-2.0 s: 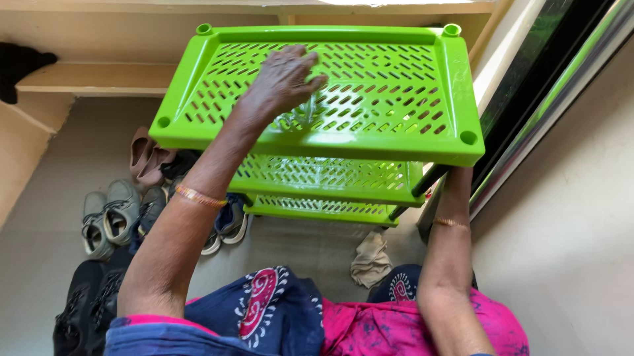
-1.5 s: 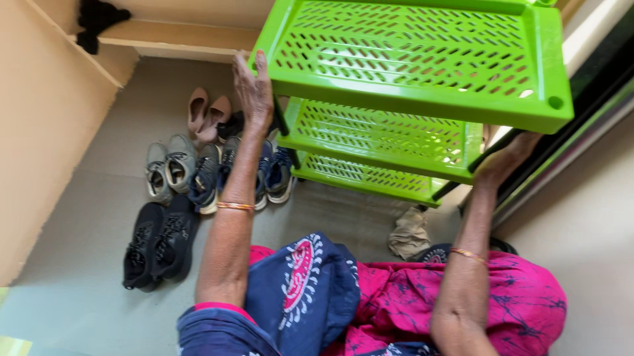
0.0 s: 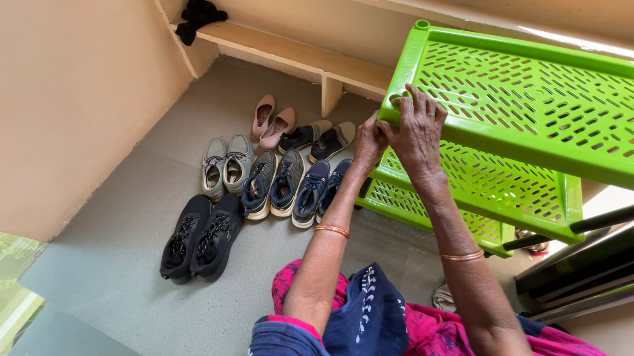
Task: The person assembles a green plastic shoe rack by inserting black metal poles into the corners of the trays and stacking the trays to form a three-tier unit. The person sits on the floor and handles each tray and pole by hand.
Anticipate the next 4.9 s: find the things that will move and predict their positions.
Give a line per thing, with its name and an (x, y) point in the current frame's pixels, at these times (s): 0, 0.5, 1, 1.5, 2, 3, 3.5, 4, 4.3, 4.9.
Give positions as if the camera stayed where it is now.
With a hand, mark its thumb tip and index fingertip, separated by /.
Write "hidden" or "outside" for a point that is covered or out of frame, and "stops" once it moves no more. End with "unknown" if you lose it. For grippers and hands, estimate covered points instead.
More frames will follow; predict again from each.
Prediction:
green perforated plastic tray: (535, 104) (530, 104) (528, 98) (531, 97) (532, 101) (527, 86) (526, 82) (535, 92) (544, 103) (537, 104)
left hand: (395, 125)/(390, 113) (400, 118)/(396, 114) (401, 118)/(391, 123) (405, 119)/(391, 124) (400, 121)/(393, 121) (408, 115)/(401, 116) (404, 111)/(402, 111) (399, 125)/(394, 109) (385, 106)/(375, 122) (392, 99)/(381, 121)
right hand: (381, 127)/(395, 102) (400, 148)/(397, 146) (394, 131)/(405, 121) (396, 130)/(410, 122) (394, 143)/(397, 136) (392, 119)/(394, 112) (389, 114)/(395, 110) (400, 136)/(407, 128) (376, 125)/(380, 118) (373, 119)/(385, 112)

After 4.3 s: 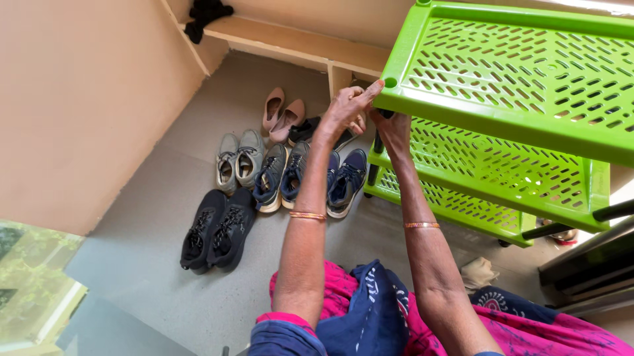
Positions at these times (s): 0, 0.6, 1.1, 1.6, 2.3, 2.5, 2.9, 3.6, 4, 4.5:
green perforated plastic tray: (550, 73) (544, 75) (539, 76) (555, 76) (553, 83) (551, 80) (555, 78) (574, 33) (597, 17) outside
left hand: (376, 89)/(369, 107) (383, 81)/(375, 106) (382, 83)/(377, 103) (365, 61)/(352, 90) (411, 56)/(392, 58) (408, 55)/(392, 57) (401, 43)/(389, 52) (368, 71)/(399, 91) (365, 62)/(403, 83) (320, 68)/(357, 69)
right hand: (370, 110)/(375, 102) (369, 103)/(382, 94) (367, 105)/(383, 97) (398, 88)/(411, 77) (500, 119)/(501, 114) (496, 117)/(501, 112) (507, 111)/(502, 106) (535, 53)/(534, 55) (552, 66)/(554, 72) (595, 52)/(598, 57)

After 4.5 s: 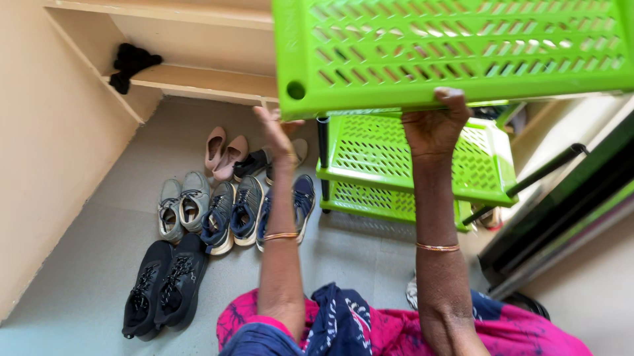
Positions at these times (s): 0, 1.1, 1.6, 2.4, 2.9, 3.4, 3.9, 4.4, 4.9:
green perforated plastic tray: (456, 42) (532, 204) (536, 210) (492, 195) (496, 143) (448, 123) (440, 120) (440, 108) (439, 109)
left hand: (256, 113)/(289, 110) (452, 139)/(442, 133) (469, 158)/(457, 127) (396, 276)/(424, 233) (382, 194)/(409, 172) (369, 159)/(393, 135) (365, 154)/(388, 130) (365, 145)/(387, 123) (362, 144)/(387, 121)
right hand: (445, 89)/(446, 93) (495, 302)/(508, 265) (482, 297)/(485, 267) (431, 260)/(438, 241) (443, 197)/(445, 194) (415, 151)/(417, 148) (408, 149)/(408, 145) (407, 139)/(409, 136) (407, 138)/(407, 136)

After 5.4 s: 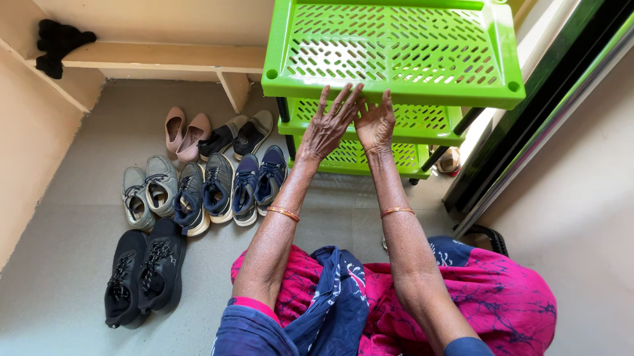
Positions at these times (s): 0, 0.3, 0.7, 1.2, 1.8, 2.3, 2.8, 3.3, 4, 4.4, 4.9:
green perforated plastic tray: (390, 49) (385, 52) (386, 52) (393, 52) (421, 87) (403, 118) (503, 176) (603, 249) outside (625, 300) (618, 289)
left hand: (336, 117)/(367, 96) (349, 112)/(378, 81) (343, 126)/(344, 84) (331, 114)/(332, 74) (303, 91)/(297, 82) (306, 94)/(289, 72) unknown
right hand: (389, 97)/(375, 90) (388, 98)/(379, 86) (390, 95)/(388, 84) (395, 86)/(391, 82) (423, 83)/(413, 75) (424, 142)/(424, 142) (465, 236)/(487, 203) (570, 310)/(598, 293) outside (557, 338)/(595, 336) (560, 322)/(586, 330)

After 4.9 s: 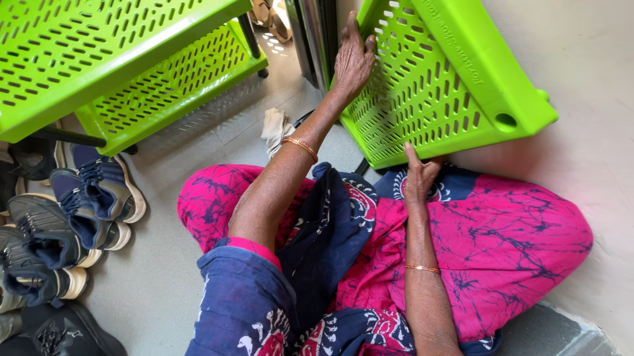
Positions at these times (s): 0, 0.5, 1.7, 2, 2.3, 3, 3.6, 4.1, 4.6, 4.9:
green perforated plastic tray: (431, 89) (424, 79) (400, 64) (415, 64) (424, 84) (442, 101) (442, 114) (457, 129) (459, 125) (449, 112)
black curved plastic handle: (363, 166) (363, 166) (363, 166) (363, 166) (363, 166) (363, 166) (363, 166) (337, 112) (318, 97) (320, 97)
left hand: (370, 36)/(352, 14) (382, 15)/outside (318, 111)/(300, 77) (289, 120)/(275, 107) (320, 120)/(308, 107) (309, 117)/(300, 108) (320, 148)/(309, 130) (303, 130)/(301, 129) (288, 132)/(279, 134) (289, 134)/(276, 131)
right hand: (409, 147)/(428, 138) (415, 139)/(445, 141) (415, 51)/outside (432, 40)/outside (441, 54)/outside (463, 73)/(489, 31) (476, 108)/(484, 98) (455, 137)/(460, 128) (461, 132)/(463, 125) (481, 97)/(477, 101)

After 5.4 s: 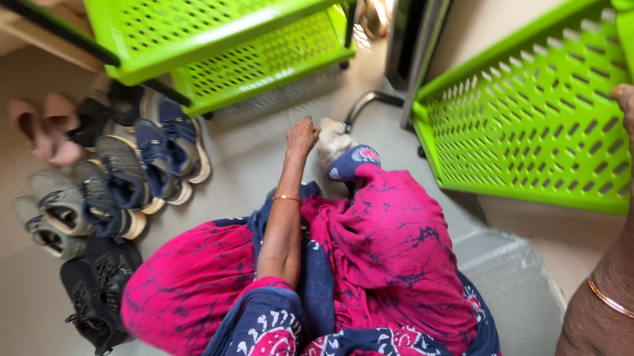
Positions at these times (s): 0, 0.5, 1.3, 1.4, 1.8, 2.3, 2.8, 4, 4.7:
left hand: (320, 129)/(309, 125) (274, 87)/(257, 85) outside outside (314, 193)/(316, 168) (137, 60)/(104, 65) (125, 72)/(123, 78) (270, 198)/(247, 192) (258, 16)/outside

